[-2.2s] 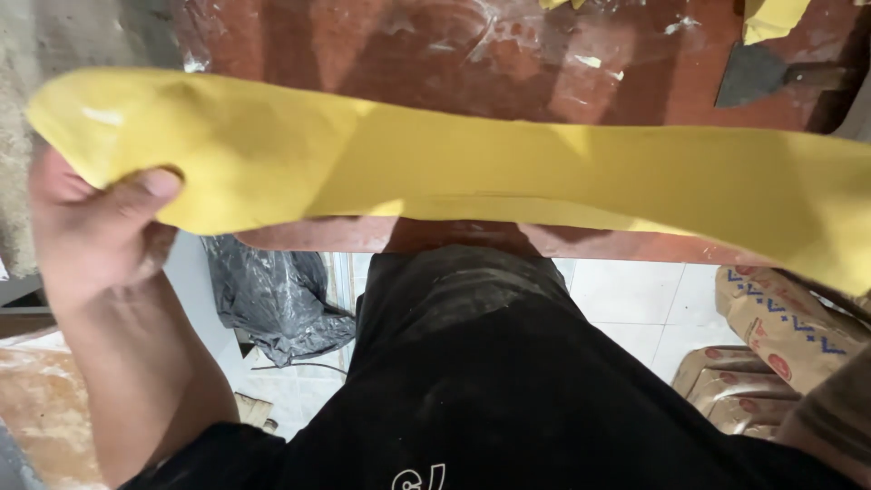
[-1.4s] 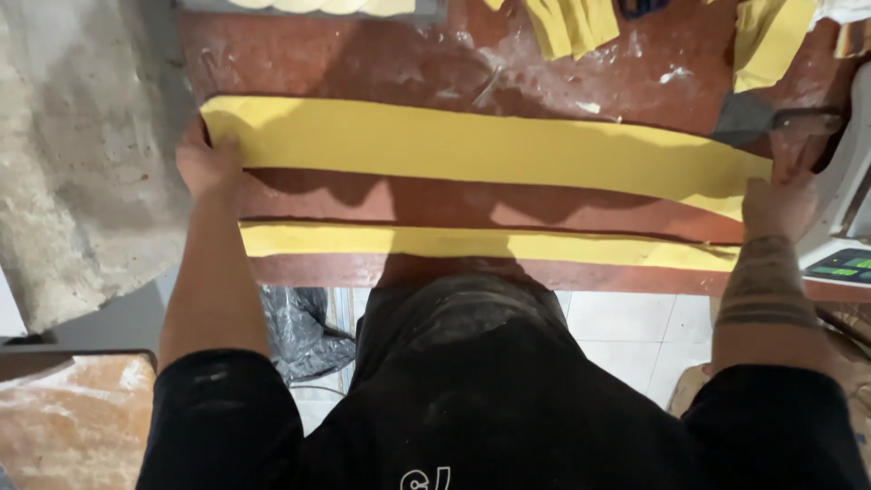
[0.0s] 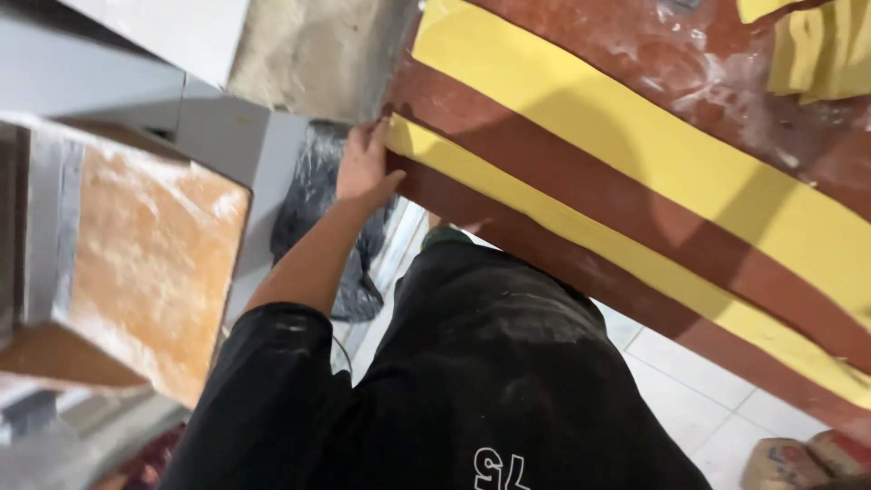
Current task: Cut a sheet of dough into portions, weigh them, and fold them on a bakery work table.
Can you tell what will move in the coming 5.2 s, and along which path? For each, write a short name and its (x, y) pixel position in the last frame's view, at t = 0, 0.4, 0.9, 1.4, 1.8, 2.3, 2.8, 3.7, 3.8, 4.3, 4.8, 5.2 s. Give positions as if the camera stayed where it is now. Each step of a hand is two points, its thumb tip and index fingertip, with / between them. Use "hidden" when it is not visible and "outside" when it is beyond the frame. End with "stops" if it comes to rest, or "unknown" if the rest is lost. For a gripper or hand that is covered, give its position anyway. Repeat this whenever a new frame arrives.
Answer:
narrow folded dough strip: (626, 253) (626, 253) (626, 253) (571, 235) (563, 231) (556, 223) (540, 211) (542, 207) (542, 207) (579, 230) (578, 228) (592, 242)
wooden-handled metal scraper: (778, 258) (641, 273) (523, 287) (464, 195) (464, 194) (464, 195) (463, 192) (436, 199) (436, 202) (505, 234) (509, 222) (510, 221)
folded yellow dough piece: hidden hidden hidden hidden hidden hidden hidden (421, 153) (418, 152) (399, 145) stops
left hand: (401, 177)/(386, 122) (386, 156)/(398, 120) (387, 162)/(399, 117) (380, 152)/(391, 110) (385, 155)/(392, 118) (387, 153)/(393, 117) (383, 145)/(391, 112) (385, 151)/(387, 118) (385, 150)/(389, 115) (441, 187)/(462, 154) (432, 176)/(447, 145) (440, 180)/(448, 151)

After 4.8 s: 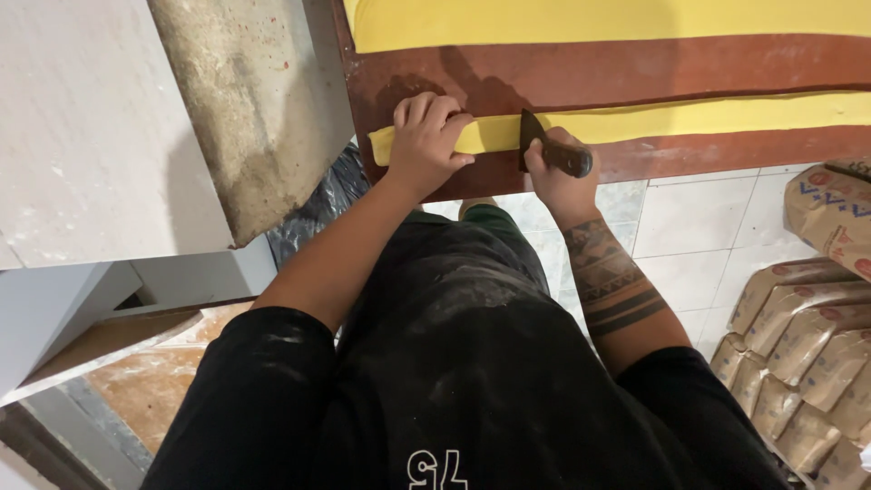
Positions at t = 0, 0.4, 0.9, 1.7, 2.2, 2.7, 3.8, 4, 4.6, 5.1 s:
narrow folded dough strip: (660, 120) (656, 120) (658, 120) (723, 118) (714, 119) (777, 115) (777, 115) (777, 115) (805, 110) outside
wooden-handled metal scraper: (548, 150) (549, 148) (541, 145) (620, 152) (622, 141) (653, 189) (707, 177) (754, 166) (767, 124) (849, 163)
folded yellow dough piece: hidden hidden hidden hidden hidden (549, 122) (529, 129) stops
folded yellow dough piece: hidden hidden hidden hidden hidden hidden (603, 127) (624, 120) (584, 127) (584, 127)
left hand: (482, 162)/(467, 119) (473, 156)/(465, 122) (466, 151)/(460, 123) (537, 147)/(546, 110) (529, 137)/(547, 117) (549, 159)/(559, 100) (602, 155)/(613, 100) (660, 149)/(674, 96) (679, 130)/(692, 100) (740, 154)/(779, 95)
right hand: (532, 144)/(545, 153) (533, 144)/(543, 153) (534, 143)/(545, 158) (606, 144)/(618, 154) (613, 131)/(618, 144) (630, 177)/(640, 187) (690, 170)/(698, 181) (738, 158)/(746, 171) (757, 121)/(765, 132) (830, 153)/(835, 162)

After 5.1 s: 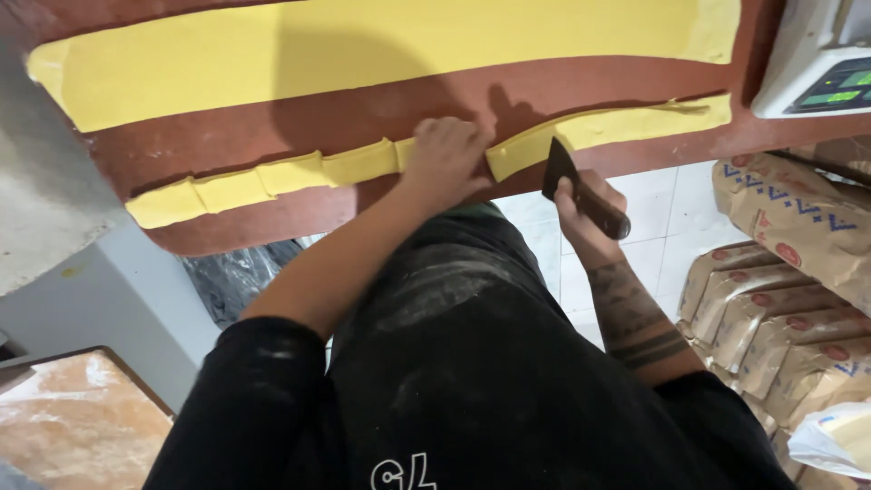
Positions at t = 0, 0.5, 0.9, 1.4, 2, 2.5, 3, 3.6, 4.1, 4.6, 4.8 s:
narrow folded dough strip: (610, 127) (599, 128) (599, 126) (640, 121) (654, 123) (641, 126) (640, 125) (640, 125) hidden hidden hidden
wooden-handled metal scraper: (578, 191) (582, 157) (577, 155) (572, 149) (681, 174) (685, 145) (683, 152) (669, 139) (673, 159) (785, 146) (769, 131)
folded yellow dough piece: hidden hidden hidden (504, 144) (475, 140) stops
left hand: (484, 187)/(488, 132) (492, 165)/(499, 129) (488, 164)/(492, 131) (479, 159)/(482, 131) (560, 175)/(577, 120) (570, 163)/(581, 115) (568, 164)/(578, 116) (566, 159)/(575, 118) (557, 143)/(565, 98) (654, 163)/(674, 112) (635, 151)/(663, 110)
right hand: (559, 182)/(569, 190) (562, 155)/(570, 164) (564, 148)/(572, 160) (571, 142)/(570, 155) (663, 166)/(671, 174) (663, 140)/(670, 149) (664, 140)/(672, 149) (657, 130)/(665, 139) (654, 155)/(664, 162) (758, 134)/(767, 141) (748, 128)/(763, 138)

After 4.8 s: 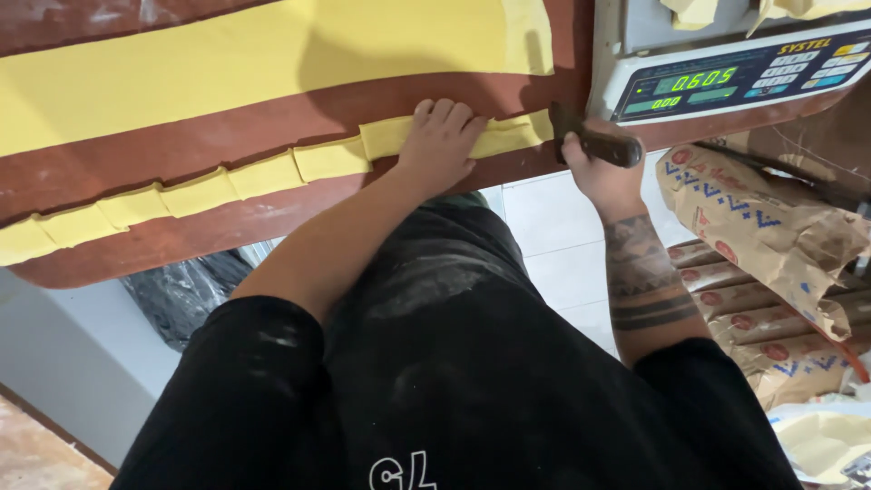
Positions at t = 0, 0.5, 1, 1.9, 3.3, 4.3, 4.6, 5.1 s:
wooden-handled metal scraper: (588, 140) (565, 136) (577, 136) (622, 254) (604, 178) outside stops
folded yellow dough piece: (22, 242) (22, 242) (22, 242) (22, 242) (22, 242) (22, 242) (36, 240) (62, 249)
folded yellow dough piece: (133, 207) (133, 207) (133, 207) (133, 207) (133, 207) (133, 207) (133, 207) (151, 234)
folded yellow dough piece: (514, 133) (505, 133) (501, 140) (483, 134) (494, 140) stops
left hand: (468, 166)/(479, 124) (476, 173)/(471, 126) (477, 109)/(474, 97) (566, 131)/(566, 130) (343, 200)/(336, 191) (233, 325)/(230, 314) (46, 277)/(16, 252) (29, 274)/(15, 256)
right hand: (568, 138)/(585, 147) (551, 131)/(562, 136) (560, 130)/(570, 139) (612, 239)/(609, 247) (578, 172)/(589, 136) (350, 81)/(350, 61) (222, 189)/(209, 159) (161, 238)/(152, 219)

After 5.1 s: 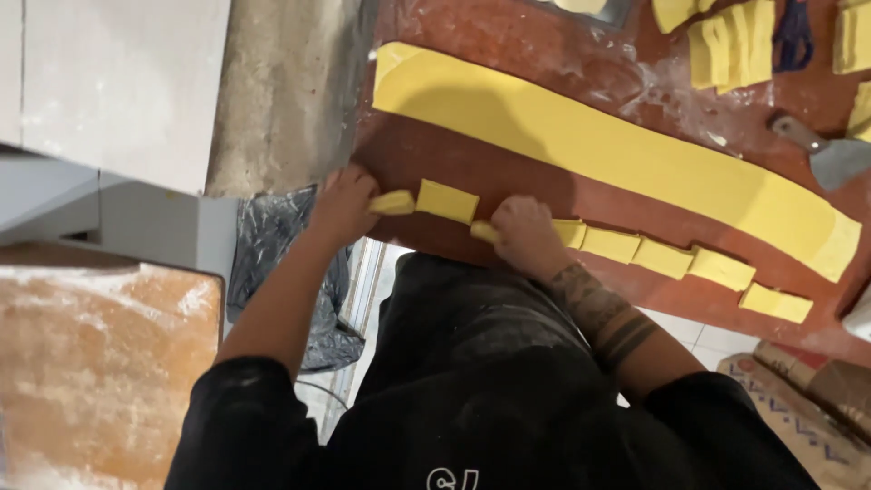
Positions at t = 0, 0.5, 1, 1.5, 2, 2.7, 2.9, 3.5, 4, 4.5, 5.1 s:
folded yellow dough piece: (391, 203) (442, 209) (457, 216) (549, 149) (664, 24) hidden hidden hidden hidden hidden hidden
folded yellow dough piece: (446, 201) (451, 216) (456, 223) (547, 157) (678, 33) hidden hidden hidden hidden hidden hidden
folded yellow dough piece: (487, 233) (527, 252) (533, 248) (617, 183) (692, 48) hidden hidden hidden hidden hidden hidden
folded yellow dough piece: (566, 233) (555, 233) (536, 256) (617, 192) (708, 52) hidden hidden hidden hidden hidden hidden
folded yellow dough piece: (611, 244) (611, 244) (611, 244) (611, 244) (611, 244) (607, 258) (595, 244) (713, 262) (675, 256) (650, 197) outside
folded yellow dough piece: (663, 259) (663, 259) (663, 259) (663, 259) (663, 259) (626, 283) (665, 300) (752, 290) (758, 270) (783, 24) (766, 31)
folded yellow dough piece: (721, 269) (721, 269) (721, 269) (721, 269) (721, 269) (721, 269) (721, 269) (723, 268) (684, 261) (657, 203) outside
folded yellow dough piece: (776, 304) (776, 304) (776, 304) (776, 304) (776, 304) (776, 304) (776, 304) (749, 291) (764, 276) (792, 27) (781, 29)
blue and red scissors: (792, 34) (792, 34) (792, 34) (792, 34) (792, 34) hidden hidden hidden hidden (836, 0) (831, 14)
left hand: (375, 211)/(371, 191) (430, 223)/(442, 190) (442, 226)/(446, 195) (550, 162)/(542, 132) (629, 96)/(624, 71) (606, 264)/(606, 241) (607, 256)/(607, 222) (728, 281)/(709, 254) (713, 264)/(700, 235) (697, 197)/(681, 165) outside
right hand: (498, 241)/(500, 223) (531, 266)/(533, 237) (544, 266)/(548, 233) (615, 180)/(620, 174) (712, 127)/(736, 106) (639, 288)/(647, 276) (664, 314)/(680, 292) (764, 312)/(773, 288) (775, 280)/(785, 252) (826, 48)/(834, 21) (783, 257)/(775, 249)

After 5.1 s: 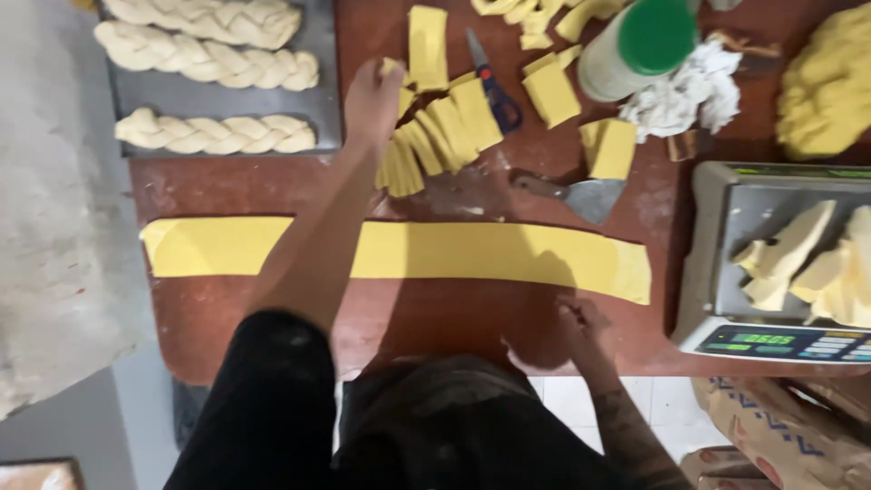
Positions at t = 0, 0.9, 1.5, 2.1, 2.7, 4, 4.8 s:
wide yellow dough sheet: (401, 250) (401, 250) (401, 250) (386, 243) (390, 245) (411, 301) (406, 299)
left hand: (402, 73)/(397, 83) (359, 380)/(351, 368) (284, 337)/(290, 331) (200, 248)/(150, 237) (186, 248)/(175, 230) (192, 321)/(185, 300) (239, 299)/(201, 283)
right hand: (565, 305)/(561, 296) (536, 313)/(534, 303) (476, 335)/(478, 328) (557, 282)/(571, 270) (609, 262)/(622, 259) (645, 317)/(658, 311) (565, 233)/(576, 199)

